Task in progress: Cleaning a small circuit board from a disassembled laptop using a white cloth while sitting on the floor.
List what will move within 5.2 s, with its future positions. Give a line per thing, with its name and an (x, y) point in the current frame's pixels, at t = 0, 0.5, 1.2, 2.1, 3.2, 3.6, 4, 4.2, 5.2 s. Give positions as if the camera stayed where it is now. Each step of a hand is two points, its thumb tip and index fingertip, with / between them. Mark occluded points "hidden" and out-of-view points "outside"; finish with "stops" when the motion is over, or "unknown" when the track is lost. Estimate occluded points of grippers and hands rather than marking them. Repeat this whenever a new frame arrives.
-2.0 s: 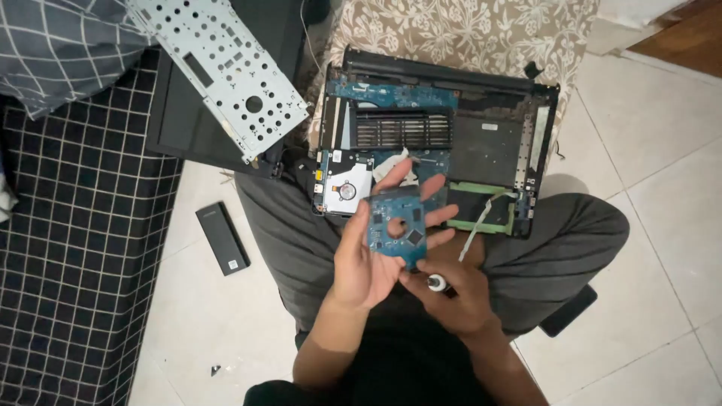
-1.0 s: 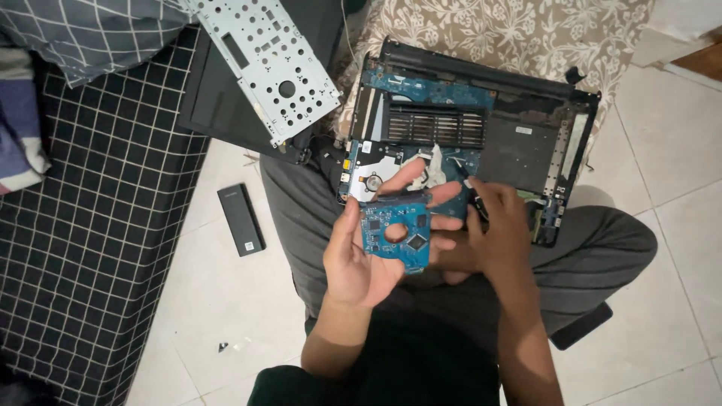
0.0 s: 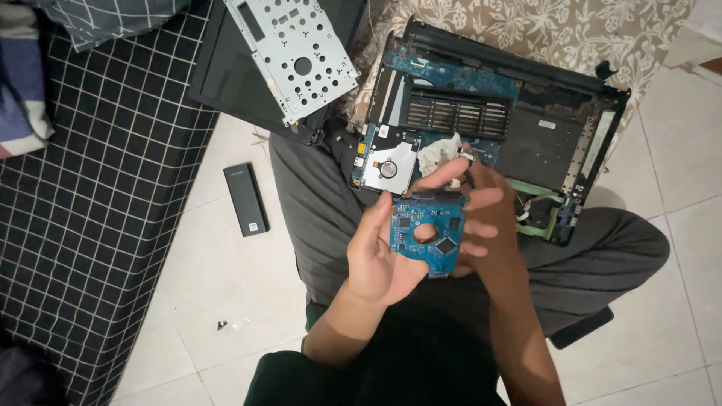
small blue circuit board: (426, 232) (419, 194) (446, 211) (441, 228) (431, 225) (430, 221) (423, 220) (426, 220) (442, 206)
crumpled white cloth: (442, 155) (502, 184) (477, 202) (473, 212) (538, 207) (487, 207) (505, 221) (517, 220) (457, 206)
left hand: (388, 192)/(465, 162) (388, 161)/(442, 132) (426, 197)/(485, 156) (429, 212)/(489, 174) (391, 187)/(458, 155) (392, 187)/(454, 153) (381, 183)/(441, 151) (382, 184)/(448, 151) (417, 183)/(469, 153)
right hand: (445, 183)/(449, 163) (519, 196)/(510, 193) (453, 216)/(459, 201) (453, 227)/(451, 221) (536, 213)/(546, 212) (469, 214)/(474, 208) (505, 230)/(513, 231) (523, 228)/(533, 224) (457, 230)/(448, 208)

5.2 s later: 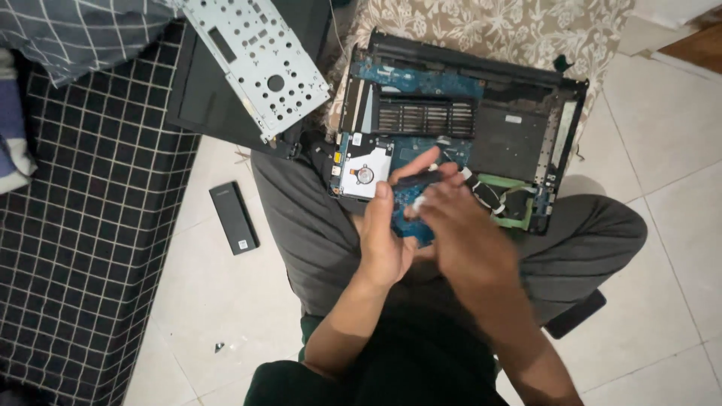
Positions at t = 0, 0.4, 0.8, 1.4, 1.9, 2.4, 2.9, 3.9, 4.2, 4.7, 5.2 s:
small blue circuit board: (411, 205) (403, 192) (385, 180) (380, 187) (438, 180) (395, 189) (392, 192) (390, 188) (389, 187) (380, 173) (431, 153)
crumpled white cloth: (420, 204) (412, 206) (407, 215) (422, 226) (495, 211) (478, 188) (383, 207) (401, 231) (393, 218) (409, 202) (458, 203)
left hand: (383, 185)/(433, 153) (367, 164)/(420, 139) (335, 165)/(384, 121) (333, 168)/(381, 123) (420, 179)/(360, 119) (340, 171)/(402, 128) (309, 191)/(422, 153) (337, 142)/(422, 137) (342, 145)/(414, 138) (339, 174)/(383, 123) (411, 163)/(420, 142)
right hand: (431, 228)/(420, 208) (417, 235)/(411, 216) (423, 247)/(408, 227) (437, 228)/(426, 227) (465, 200)/(480, 190) (501, 202)/(491, 178) (391, 253)/(367, 230) (428, 249)/(402, 229) (396, 247)/(374, 230) (398, 246)/(400, 226) (459, 203)/(469, 186)

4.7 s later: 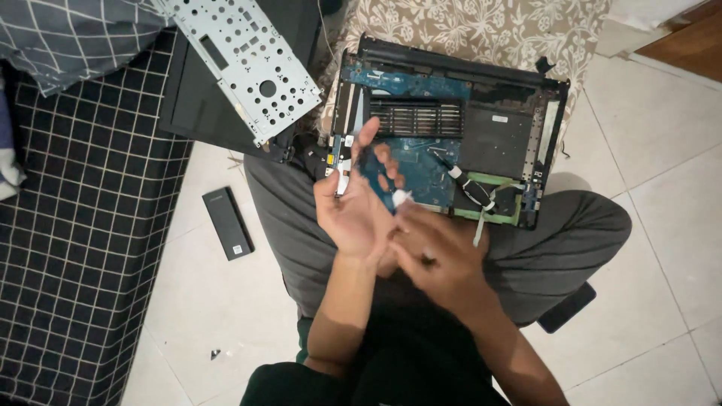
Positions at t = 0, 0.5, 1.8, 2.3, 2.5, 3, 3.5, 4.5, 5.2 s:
small blue circuit board: (372, 171) (421, 151) (421, 142) (401, 113) (404, 122) (412, 122) (390, 127) (386, 137) (374, 155)
crumpled white cloth: (402, 200) (449, 200) (460, 141) (422, 120) (430, 127) (419, 136) (448, 138) (424, 185) (405, 212)
left hand: (332, 172)/(374, 123) (402, 161)/(410, 141) (406, 145)/(421, 130) (396, 122)/(407, 103) (401, 136)/(411, 106) (405, 166)/(427, 94) (387, 160)/(386, 104) (356, 155)/(381, 95) (366, 192)/(360, 116)
right hand: (392, 242)/(393, 223) (450, 200)/(460, 183) (457, 142)/(463, 120) (424, 125)/(419, 104) (424, 130)/(427, 110) (434, 140)/(421, 121) (456, 142)/(453, 128) (429, 181)/(420, 174) (411, 217)/(387, 215)

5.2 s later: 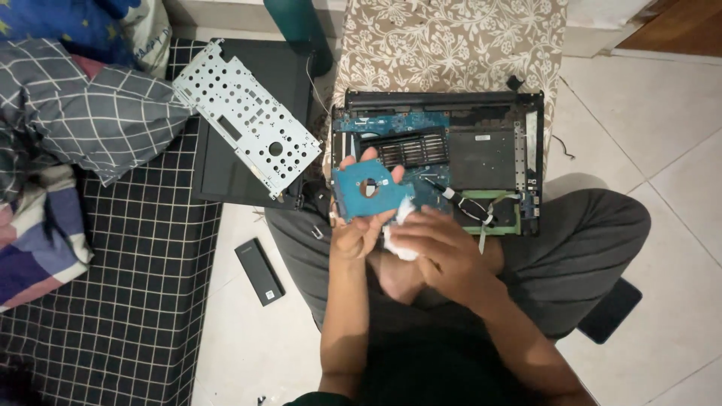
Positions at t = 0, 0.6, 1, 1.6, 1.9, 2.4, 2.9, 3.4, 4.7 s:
small blue circuit board: (368, 188) (383, 195) (397, 190) (361, 191) (371, 191) (371, 206) (394, 229) (405, 245) (421, 244)
crumpled white cloth: (400, 235) (435, 226) (441, 214) (413, 224) (398, 218) (404, 237) (458, 229) (438, 254) (448, 224)
left hand: (365, 222)/(351, 158) (380, 233)/(367, 161) (387, 226)/(370, 157) (308, 193)/(373, 154) (331, 198)/(396, 153) (319, 204)/(395, 158) (377, 275)/(419, 188) (443, 281)/(422, 192) (445, 259)/(433, 223)
right hand: (408, 238)/(384, 240) (432, 206)/(430, 195) (436, 200)/(444, 189) (403, 223)/(390, 217) (395, 208)/(383, 201) (410, 248)/(397, 243) (453, 226)/(468, 223) (432, 267)/(450, 257) (452, 233)/(432, 233)

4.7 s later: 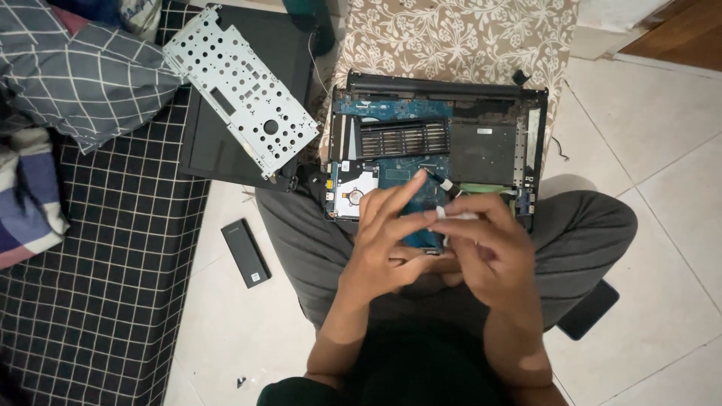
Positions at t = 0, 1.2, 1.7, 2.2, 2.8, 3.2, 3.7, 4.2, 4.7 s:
small blue circuit board: (422, 235) (395, 215) (382, 226) (386, 183) (360, 204) (362, 210) (357, 216) (370, 212) (376, 218)
crumpled white cloth: (451, 217) (455, 228) (436, 256) (454, 232) (431, 215) (392, 229) (432, 217) (365, 230) (409, 229)
left hand: (444, 252)/(437, 215) (439, 249)/(384, 172) (327, 255)/(363, 181) (380, 197)/(368, 148) (311, 205)/(328, 166) (311, 220)/(349, 185) (294, 237)/(343, 189) (324, 263)/(383, 194) (317, 227)/(370, 192)
right hand: (453, 226)/(434, 225) (464, 225)/(454, 227) (442, 235)/(441, 226) (443, 217)/(447, 218) (432, 234)/(434, 218) (401, 242)/(393, 232) (443, 219)/(441, 217) (377, 251)/(367, 237) (415, 247)/(409, 237)

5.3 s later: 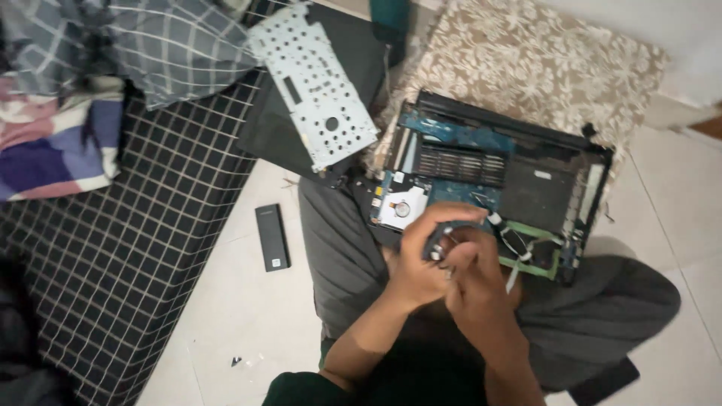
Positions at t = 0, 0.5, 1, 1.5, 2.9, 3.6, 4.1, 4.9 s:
small blue circuit board: (441, 238) (444, 237) (438, 240) (421, 217) (447, 211) (443, 214) (451, 211) (437, 207)
crumpled white cloth: (441, 253) (459, 252) (443, 256) (484, 275) (492, 250) (495, 239) (486, 209) (472, 215)
left hand: (473, 242)/(479, 216) (475, 244)/(481, 215) (465, 274)/(485, 224) (410, 226)/(431, 170) (428, 227)/(449, 196) (433, 215)/(441, 193) (440, 216)/(449, 202) (425, 212)/(430, 200)
right hand: (453, 262)/(445, 257) (465, 266)/(461, 253) (458, 266)/(444, 240) (486, 270)/(473, 257) (471, 233)/(464, 240) (524, 240)/(503, 208) (480, 212)/(489, 212) (464, 225)/(479, 204)

